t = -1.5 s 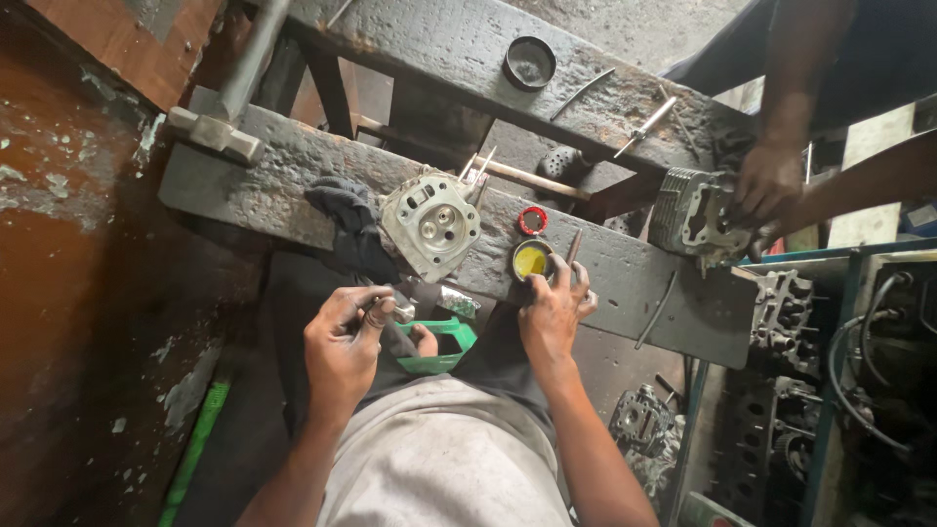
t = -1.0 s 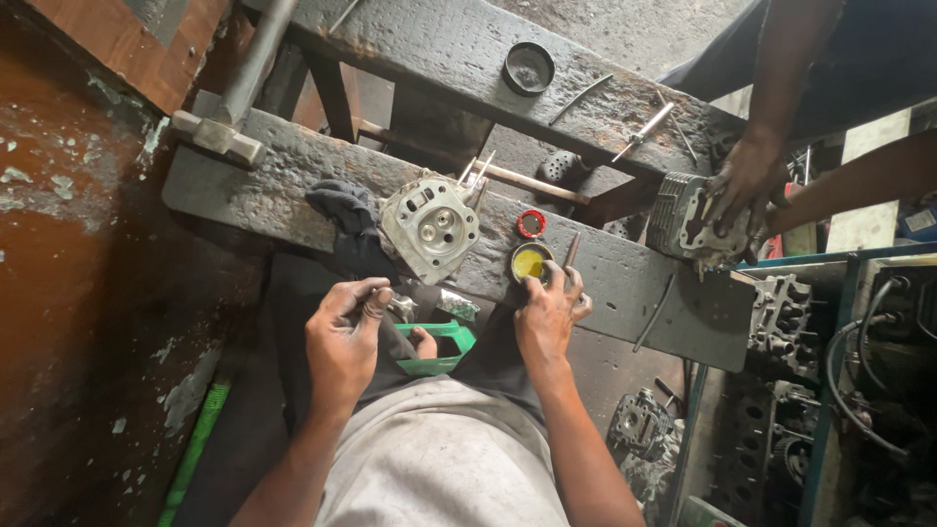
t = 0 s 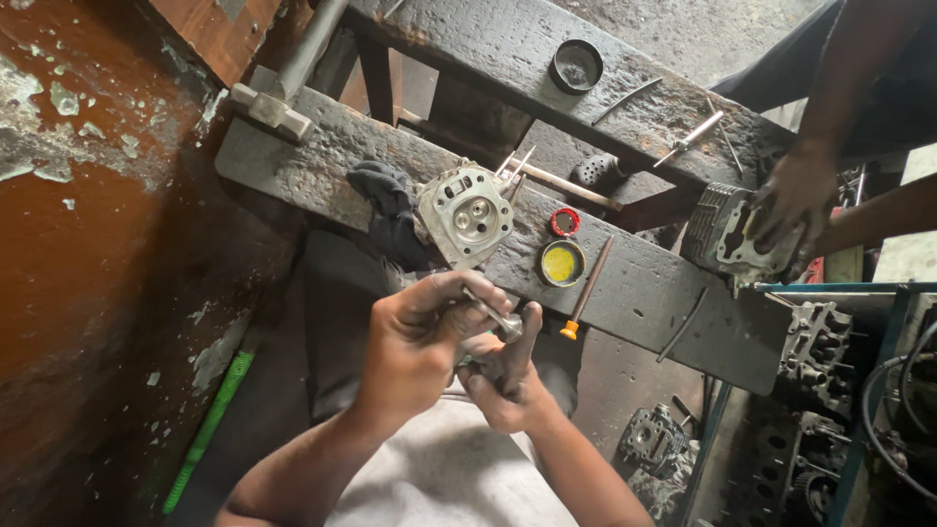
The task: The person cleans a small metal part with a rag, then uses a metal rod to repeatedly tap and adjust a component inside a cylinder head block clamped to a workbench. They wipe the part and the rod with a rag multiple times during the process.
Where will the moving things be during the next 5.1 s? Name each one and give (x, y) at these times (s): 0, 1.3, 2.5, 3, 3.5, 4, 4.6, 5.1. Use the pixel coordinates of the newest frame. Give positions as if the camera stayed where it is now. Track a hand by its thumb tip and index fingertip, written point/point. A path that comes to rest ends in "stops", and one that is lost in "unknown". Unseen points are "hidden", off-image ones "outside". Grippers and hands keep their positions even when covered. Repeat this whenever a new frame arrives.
small metal engine valve: (498, 319) (511, 345) (509, 336) (505, 329) (500, 319) (500, 321) (504, 319) (506, 316)
left hand: (480, 307)/(491, 296) (488, 334)/(500, 326) (483, 318)/(497, 313) (482, 316)/(490, 309) (474, 314)/(491, 304) (489, 308)/(486, 292) (495, 308)/(482, 297) (498, 303)/(486, 293)
right hand: (478, 377)/(545, 304) (504, 366)/(561, 318) (492, 348)/(526, 321) (496, 350)/(552, 336) (495, 353)/(515, 313) (489, 347)/(529, 324) (490, 335)/(532, 314) (498, 331)/(542, 306)

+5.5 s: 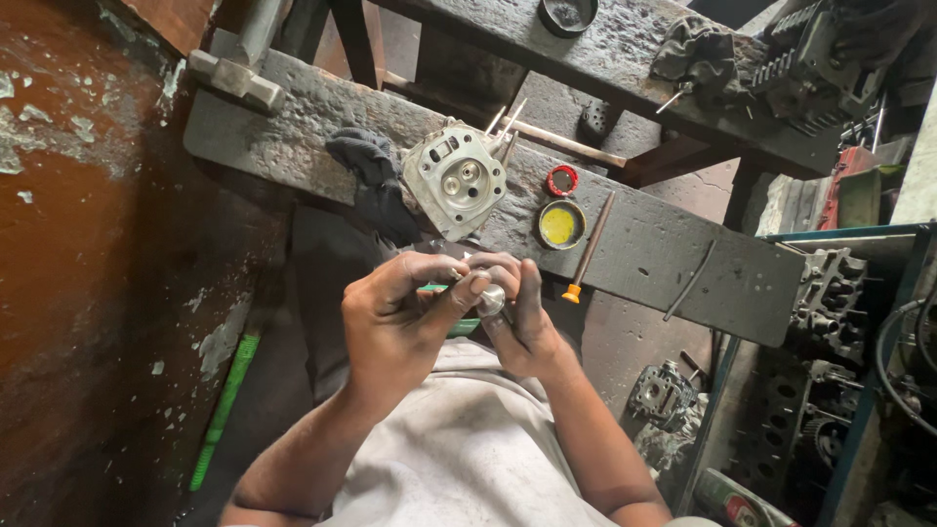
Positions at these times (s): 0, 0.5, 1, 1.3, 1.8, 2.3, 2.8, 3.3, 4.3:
small metal engine valve: (485, 296) (396, 262) (382, 270) (389, 270) (387, 271) (370, 285) (379, 286) (386, 284) (491, 295)
thin file with orange handle: (589, 249) (589, 249) (589, 249) (589, 249) (589, 249) (551, 280) (553, 285) (582, 249) (582, 249)
left hand: (474, 283)/(463, 275) (387, 248)/(370, 249) (371, 258)/(358, 258) (380, 259)/(364, 257) (379, 264)/(363, 261) (354, 275)/(337, 272) (367, 276)/(350, 273) (375, 274)/(360, 266) (467, 284)/(479, 265)
right hand: (481, 309)/(528, 261) (473, 305)/(482, 248) (457, 281)/(484, 231) (463, 300)/(467, 242) (591, 198)/(570, 188) (584, 194)/(562, 182) (581, 198)/(560, 183) (586, 201)/(569, 173) (493, 331)/(525, 291)

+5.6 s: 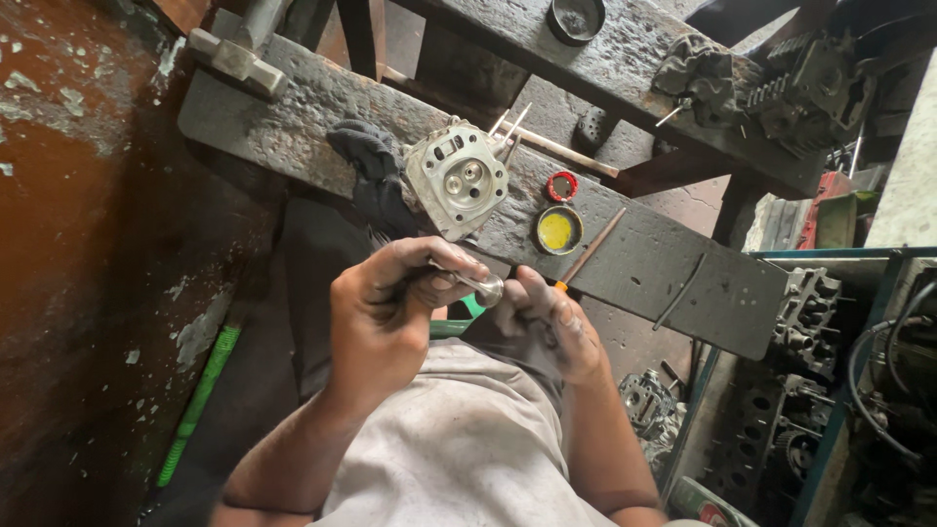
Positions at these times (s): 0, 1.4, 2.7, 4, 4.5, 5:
small metal engine valve: (477, 285) (548, 197) (470, 178) stops
dark rag: (373, 173) (373, 173) (369, 166) (430, 299) (415, 323) (414, 321)
left hand: (449, 272)/(462, 265) (438, 270)/(427, 256) (396, 210)/(373, 166) (442, 309)/(435, 287) (402, 273)/(415, 283) (407, 264)/(407, 259)
right hand: (566, 314)/(526, 264) (531, 212)/(614, 189) (486, 225)/(513, 167) (425, 345)/(415, 335) (434, 335)/(436, 330) (447, 329)/(428, 307)

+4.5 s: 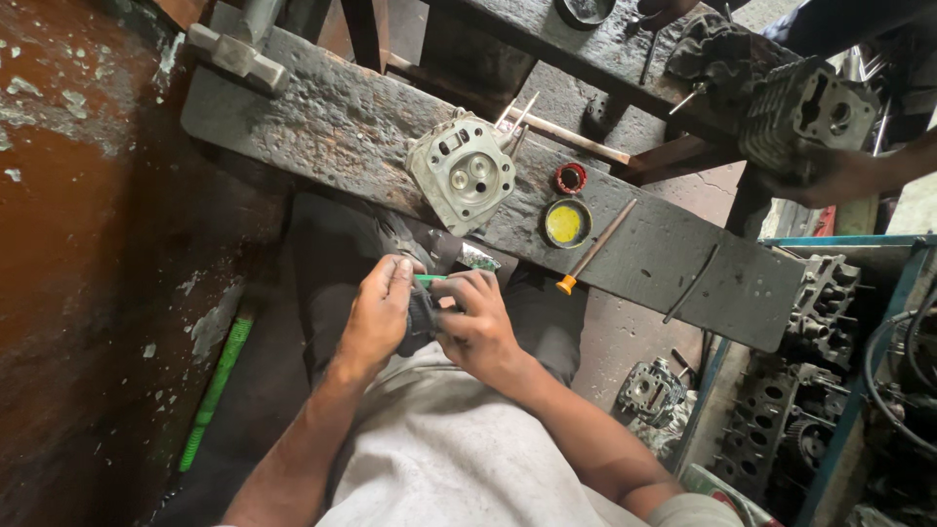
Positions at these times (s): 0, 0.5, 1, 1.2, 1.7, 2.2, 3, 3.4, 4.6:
dark rag: (420, 315) (419, 312) (434, 291) (442, 287) (440, 277) (437, 280) (498, 190) (489, 182) (473, 250)
left hand: (407, 264)/(420, 274) (412, 255)/(413, 250) (408, 253)/(403, 253) (422, 272)/(410, 252) (453, 282)/(443, 272) (443, 262)/(439, 260) (448, 162)/(438, 124) (443, 162)/(437, 125) (446, 231)/(447, 206)
right hand: (440, 327)/(441, 321) (453, 320)/(434, 299) (471, 278)/(468, 260) (475, 271)/(470, 257) (469, 290)/(461, 259) (467, 292)/(468, 291) (499, 206)/(482, 172) (492, 205)/(476, 171) (472, 268)/(470, 246)

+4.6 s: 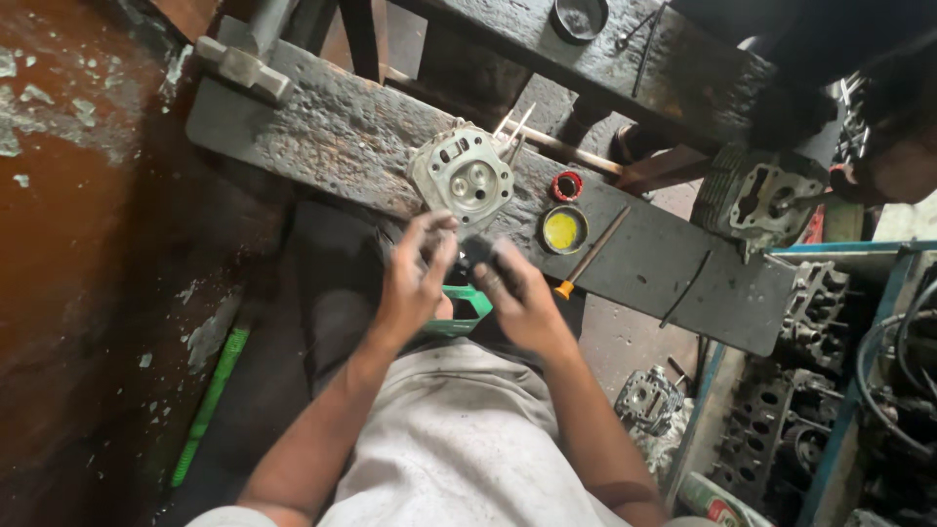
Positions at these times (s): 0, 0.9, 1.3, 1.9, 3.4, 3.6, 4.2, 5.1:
dark rag: (474, 259) (421, 290) (370, 209) (384, 139) stops
long brown metal rod: (515, 151) (515, 151) (508, 198) (618, 250) (507, 187) (511, 187) (494, 187) (471, 178)
left hand: (449, 241)/(450, 217) (426, 289)/(422, 294) (337, 155)/(348, 173) (423, 182)/(404, 151) (428, 184)/(431, 150) (429, 183)/(431, 150) (426, 183)/(430, 151) (421, 188)/(425, 154)
right hand: (474, 277)/(472, 255) (484, 263)/(485, 238) (476, 251)/(494, 245) (543, 246)/(548, 235) (476, 184)/(477, 172) (479, 186)/(479, 174) (526, 207)/(531, 181) (558, 151)/(529, 187)

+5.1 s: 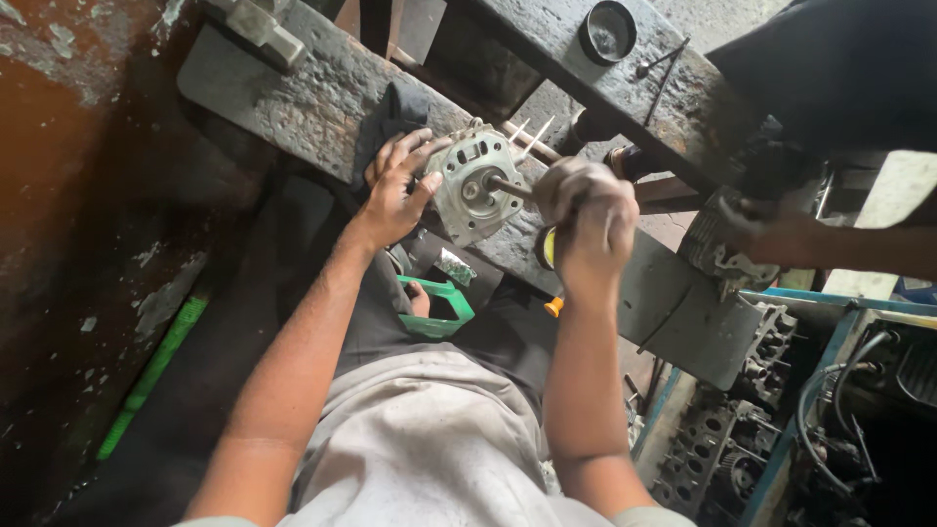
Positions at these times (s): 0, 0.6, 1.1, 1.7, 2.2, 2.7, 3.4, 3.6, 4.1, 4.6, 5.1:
long brown metal rod: (527, 193) (516, 188) (509, 185) (534, 183) (538, 195) (526, 194) (522, 189) (535, 194) (526, 184) (517, 177) (548, 193)
silver cylinder head: (474, 183) (460, 169) (460, 169) (460, 169) (460, 169) (476, 178) (469, 183) (470, 172) stops
left hand: (436, 183)/(444, 148) (603, 158)/(605, 67) (599, 227)/(590, 125) (611, 302)/(593, 205) (575, 326)/(561, 244) (436, 152)/(429, 130) (403, 163)/(395, 135) (503, 229)/(482, 182) (612, 317)/(595, 195) (621, 250)/(594, 155) (589, 329)/(574, 238)
right hand: (620, 179)/(574, 207) (572, 204)/(556, 164) (641, 153)/(633, 111) (667, 127)/(666, 85) (713, 124)/(685, 62) (634, 174)/(596, 216) (596, 143)/(586, 188) (650, 128)/(570, 154) (634, 129)/(640, 82) (664, 116)/(660, 74) (701, 77)/(681, 33)

